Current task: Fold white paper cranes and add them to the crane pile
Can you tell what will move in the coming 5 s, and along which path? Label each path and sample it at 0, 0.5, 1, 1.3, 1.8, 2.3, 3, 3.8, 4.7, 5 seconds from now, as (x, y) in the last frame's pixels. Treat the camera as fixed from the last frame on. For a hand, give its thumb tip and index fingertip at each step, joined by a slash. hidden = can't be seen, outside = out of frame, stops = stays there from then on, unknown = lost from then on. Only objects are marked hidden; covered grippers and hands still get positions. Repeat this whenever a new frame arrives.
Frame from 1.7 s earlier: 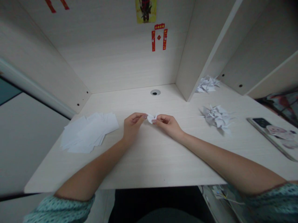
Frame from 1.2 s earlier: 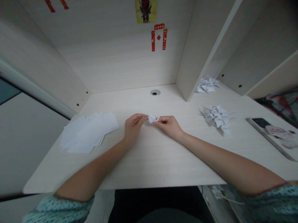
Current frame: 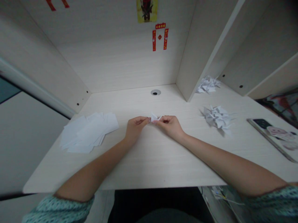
left hand: (151, 120)/(151, 120) (151, 119)/(151, 120) (151, 120)/(151, 121) (152, 120)/(152, 121) (149, 117)/(149, 117) (149, 118)/(150, 119) (148, 117)/(149, 119) (150, 118)/(154, 123) (145, 113)/(150, 118) (147, 115)/(151, 117)
right hand: (153, 122)/(157, 126) (154, 120)/(157, 125) (154, 119)/(157, 124) (155, 118)/(157, 124) (155, 118)/(158, 124) (156, 117)/(159, 123) (155, 117)/(158, 123) (160, 118)/(156, 114) (158, 118)/(154, 113) (158, 118)/(154, 113)

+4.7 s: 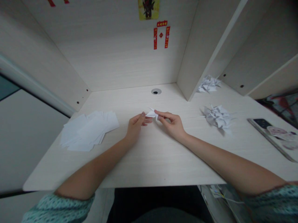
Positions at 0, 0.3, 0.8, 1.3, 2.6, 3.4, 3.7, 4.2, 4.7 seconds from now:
white paper crane: (152, 114) (152, 114) (152, 117) (154, 119) (156, 118) (156, 120) (157, 120) (156, 119) (156, 117)
left hand: (145, 112)/(151, 117) (147, 114)/(152, 116) (153, 120)/(153, 122) (153, 122)/(152, 123) (153, 119)/(153, 124) (152, 119)/(153, 124) (155, 120)/(155, 126) (153, 120)/(153, 124) (152, 119)/(152, 124)
right hand: (158, 117)/(155, 112) (159, 117)/(155, 112) (155, 119)/(152, 117) (156, 117)/(155, 119) (161, 112)/(162, 121) (158, 114)/(160, 123) (158, 115)/(160, 123) (158, 114)/(159, 123) (161, 110)/(162, 121)

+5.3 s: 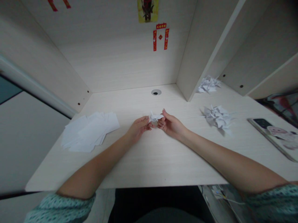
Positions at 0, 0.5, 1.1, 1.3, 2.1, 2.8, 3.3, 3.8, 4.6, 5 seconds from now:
white paper crane: (155, 118) (151, 114) (158, 117) (157, 121) (159, 122) (157, 122) (157, 120) (154, 115) (154, 113) (194, 95)
left hand: (150, 118)/(151, 124) (148, 116)/(149, 120) (149, 119)/(149, 111) (154, 127)/(156, 118) (151, 127)/(158, 126) (152, 126)/(154, 120) (148, 124)/(155, 123) (145, 120)/(150, 118) (141, 114)/(139, 110) (142, 115)/(142, 118)
right hand: (163, 109)/(164, 122) (166, 109)/(160, 114) (160, 117)/(156, 115) (159, 118)/(155, 117) (157, 122)/(152, 122) (157, 122)/(153, 123) (158, 117)/(156, 117) (161, 112)/(159, 114) (161, 110)/(160, 112) (206, 91)/(203, 94)

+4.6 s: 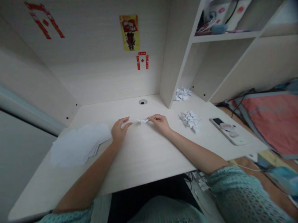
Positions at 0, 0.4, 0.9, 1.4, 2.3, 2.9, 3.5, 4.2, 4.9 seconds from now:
white paper crane: (143, 121) (172, 105) (189, 112) (189, 114) (186, 115) hidden hidden hidden hidden
white square paper sheet: hidden hidden hidden hidden hidden hidden (82, 146) (84, 145) (129, 120)
left hand: (131, 123)/(129, 119) (132, 124)/(132, 126) (133, 125)/(133, 127) (133, 125)/(133, 128) (133, 125)/(133, 127) (133, 124)/(134, 126) (95, 149)/(88, 142) (96, 150)/(90, 143) (126, 119)/(129, 118)
right hand: (148, 118)/(148, 120) (179, 101)/(178, 104) (196, 108)/(197, 109) (198, 115)/(198, 116) (205, 109)/(203, 108) (139, 130)/(135, 125) (138, 136)/(135, 131) (138, 136)/(135, 132) (140, 130)/(139, 119)

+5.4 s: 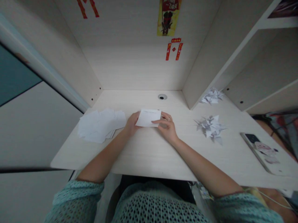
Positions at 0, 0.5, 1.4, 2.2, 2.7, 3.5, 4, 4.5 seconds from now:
white square paper sheet: (149, 118) (153, 124) (152, 125) (152, 125) (153, 125) (152, 126) (151, 121) (155, 123)
left hand: (142, 113)/(146, 114) (149, 121)/(151, 124) (151, 121)/(150, 119) (150, 122)/(150, 118) (151, 122)/(151, 118) (151, 123)/(150, 118) (148, 119)/(146, 115) (151, 121)/(150, 118)
right hand: (155, 124)/(153, 122) (154, 124)/(156, 123) (155, 124)/(154, 119) (156, 124)/(154, 119) (156, 124)/(154, 120) (156, 124)/(154, 120) (155, 123)/(156, 124) (153, 125)/(156, 130)

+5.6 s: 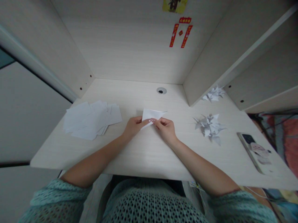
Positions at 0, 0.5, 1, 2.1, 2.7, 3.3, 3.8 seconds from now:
white square paper sheet: (150, 117) (150, 118) hidden (148, 118) (149, 119) (142, 118) (141, 118)
right hand: (153, 120)/(155, 126) (162, 113)/(161, 117) (171, 109)/(168, 111) (153, 119)/(153, 125) (150, 122)/(154, 129) (145, 126)/(146, 133) (145, 127)/(146, 133)

